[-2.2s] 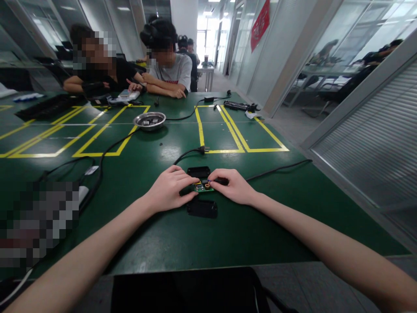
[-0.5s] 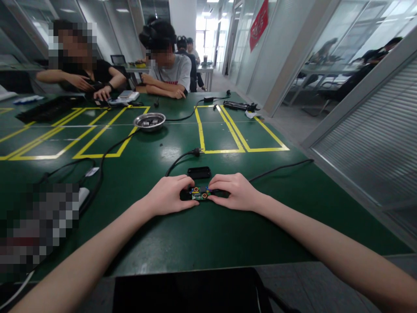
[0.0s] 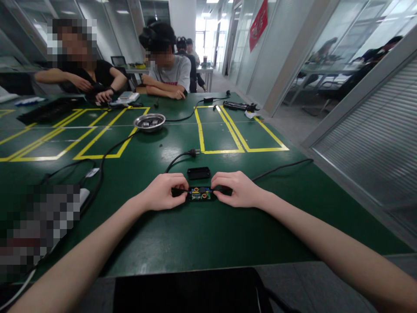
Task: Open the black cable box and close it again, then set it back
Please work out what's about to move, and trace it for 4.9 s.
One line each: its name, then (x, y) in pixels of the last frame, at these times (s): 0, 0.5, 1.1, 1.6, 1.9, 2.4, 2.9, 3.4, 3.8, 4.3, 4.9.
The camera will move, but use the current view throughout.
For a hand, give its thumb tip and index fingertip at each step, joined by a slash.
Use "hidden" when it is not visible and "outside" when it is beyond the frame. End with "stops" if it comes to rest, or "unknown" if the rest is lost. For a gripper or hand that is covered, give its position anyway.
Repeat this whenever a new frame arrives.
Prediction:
black cable box lid: (199, 173) (199, 173) (200, 174) (200, 180) (201, 185) (201, 186) stops
left hand: (185, 194)/(185, 195) (187, 195)/(185, 200) (195, 198)/(196, 174) (195, 200)/(199, 170) (195, 199)/(194, 185) (194, 200)/(189, 189) (194, 200)/(190, 190) (194, 199)/(193, 188) (195, 200)/(194, 189) (196, 193)/(193, 190) (197, 197)/(192, 190)
right hand: (214, 193)/(212, 193) (220, 194)/(216, 196) (209, 184)/(202, 169) (211, 189)/(204, 180) (211, 188)/(209, 186) (211, 193)/(211, 188) (212, 196)/(208, 187) (212, 196)/(207, 185) (211, 196)/(206, 184) (210, 196)/(204, 187) (209, 197)/(206, 188)

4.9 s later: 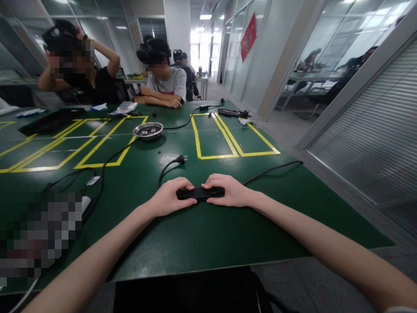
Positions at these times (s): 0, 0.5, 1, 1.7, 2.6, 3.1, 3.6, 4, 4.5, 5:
black cable box bottom shell: (201, 198) (199, 198) (200, 199) (198, 198) (248, 145) (254, 152) (258, 152) hidden hidden hidden
black cable box lid: (201, 192) (199, 192) (200, 194) (198, 193) (249, 141) (255, 148) (258, 148) (265, 144) (256, 150) (255, 151)
left hand: (195, 201)/(190, 194) (197, 197)/(192, 193) (200, 202)/(194, 194) (198, 199)/(188, 196) (197, 200)/(204, 189) (197, 201)/(203, 196) (197, 201)/(202, 196) stops
right hand: (207, 201)/(203, 193) (201, 202)/(202, 193) (203, 201)/(201, 191) (202, 200)/(198, 188) (244, 147)/(247, 133) (250, 153)/(252, 144) (253, 153)/(259, 144) (267, 146)/(267, 147) (258, 152)/(262, 146) (259, 154)/(263, 148)

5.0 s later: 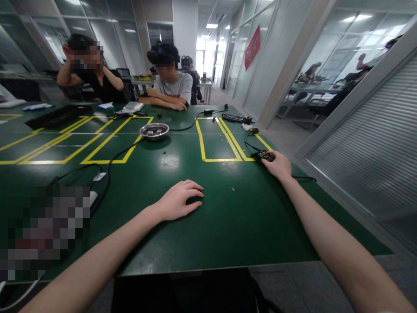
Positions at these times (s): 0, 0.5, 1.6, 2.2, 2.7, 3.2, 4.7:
green circuit board with attached black power cable: (267, 156) (209, 197) (206, 195) (206, 194) (205, 202) (206, 200) (208, 201)
black cable box lid: (257, 156) (197, 194) (206, 181) (205, 181) (205, 181) (205, 181) (206, 186)
left hand: (201, 204)/(204, 200) (204, 204)/(206, 189) (202, 205)/(206, 181) (196, 192)/(187, 199) (195, 201)/(188, 203) (196, 199)/(196, 201) (198, 208)/(204, 180)
right hand: (262, 160)/(265, 154) (213, 201)/(204, 191) (212, 196)/(216, 197) (217, 188)/(227, 197) (217, 199)/(224, 204) (222, 196)/(222, 201) (213, 188)/(205, 182)

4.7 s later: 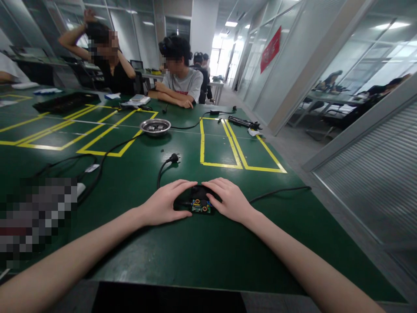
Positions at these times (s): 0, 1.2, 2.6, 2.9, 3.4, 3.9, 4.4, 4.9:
black cable box lid: (199, 191) (201, 205) (197, 200) (197, 200) (197, 201) (197, 203) (196, 205) (195, 205)
left hand: (188, 213)/(198, 185) (188, 210)/(192, 199) (191, 208)/(194, 194) (192, 209)/(191, 200) (196, 210)/(195, 203) (196, 211)/(195, 201) (199, 216)/(187, 209) (197, 216)/(192, 205)
right hand: (207, 194)/(199, 186) (199, 217)/(195, 203) (202, 206)/(203, 198) (201, 210)/(202, 201) (200, 211)/(200, 201) (201, 211)/(200, 200) (202, 212)/(200, 202) (200, 211)/(197, 199)

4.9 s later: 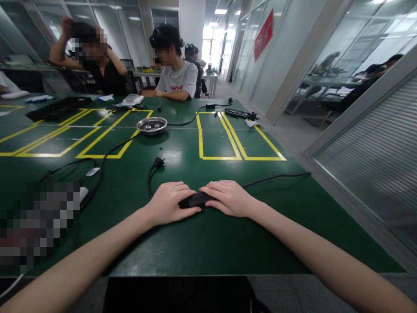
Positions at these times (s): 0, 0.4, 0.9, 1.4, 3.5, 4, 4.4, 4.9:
green circuit board with attached black power cable: hidden hidden hidden hidden (270, 158) (286, 154) (250, 173) (201, 198)
black cable box bottom shell: (198, 203) (198, 207) (200, 203) (198, 201) (270, 161) (270, 161) (243, 176) (193, 204)
black cable box lid: (197, 199) (198, 202) (199, 198) (197, 196) hidden hidden hidden (188, 199)
left hand: (201, 209)/(195, 200) (201, 213)/(195, 202) (200, 206)/(197, 198) (201, 204)/(193, 200) (201, 210)/(204, 207) (201, 209)/(204, 207) (200, 209)/(203, 207) (200, 208)/(203, 191)

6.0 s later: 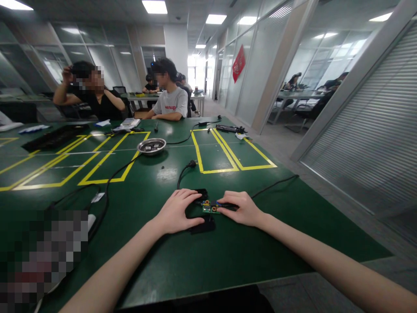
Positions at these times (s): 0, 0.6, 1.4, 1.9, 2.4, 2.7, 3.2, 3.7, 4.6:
green circuit board with attached black power cable: (210, 207) (200, 203) (201, 204) (200, 201) (203, 205) (203, 204) (204, 216) (202, 206) (203, 206)
black cable box bottom shell: (203, 224) (203, 224) (203, 224) (203, 224) (203, 224) (203, 224) (203, 224) (203, 210) (203, 209)
left hand: (203, 222)/(204, 197) (205, 216)/(204, 197) (189, 194)/(186, 202) (184, 190)/(170, 205) (189, 204)/(174, 215) (189, 203)/(176, 214) (189, 215)/(173, 219) (187, 207)/(179, 211) (187, 210)/(179, 215)
right hand: (217, 209)/(216, 207) (204, 205)/(204, 203) (208, 196)/(209, 190) (215, 189)/(226, 201) (213, 198)/(232, 205) (216, 198)/(235, 205) (215, 209)/(237, 208) (216, 205)/(222, 208) (216, 210)/(217, 212)

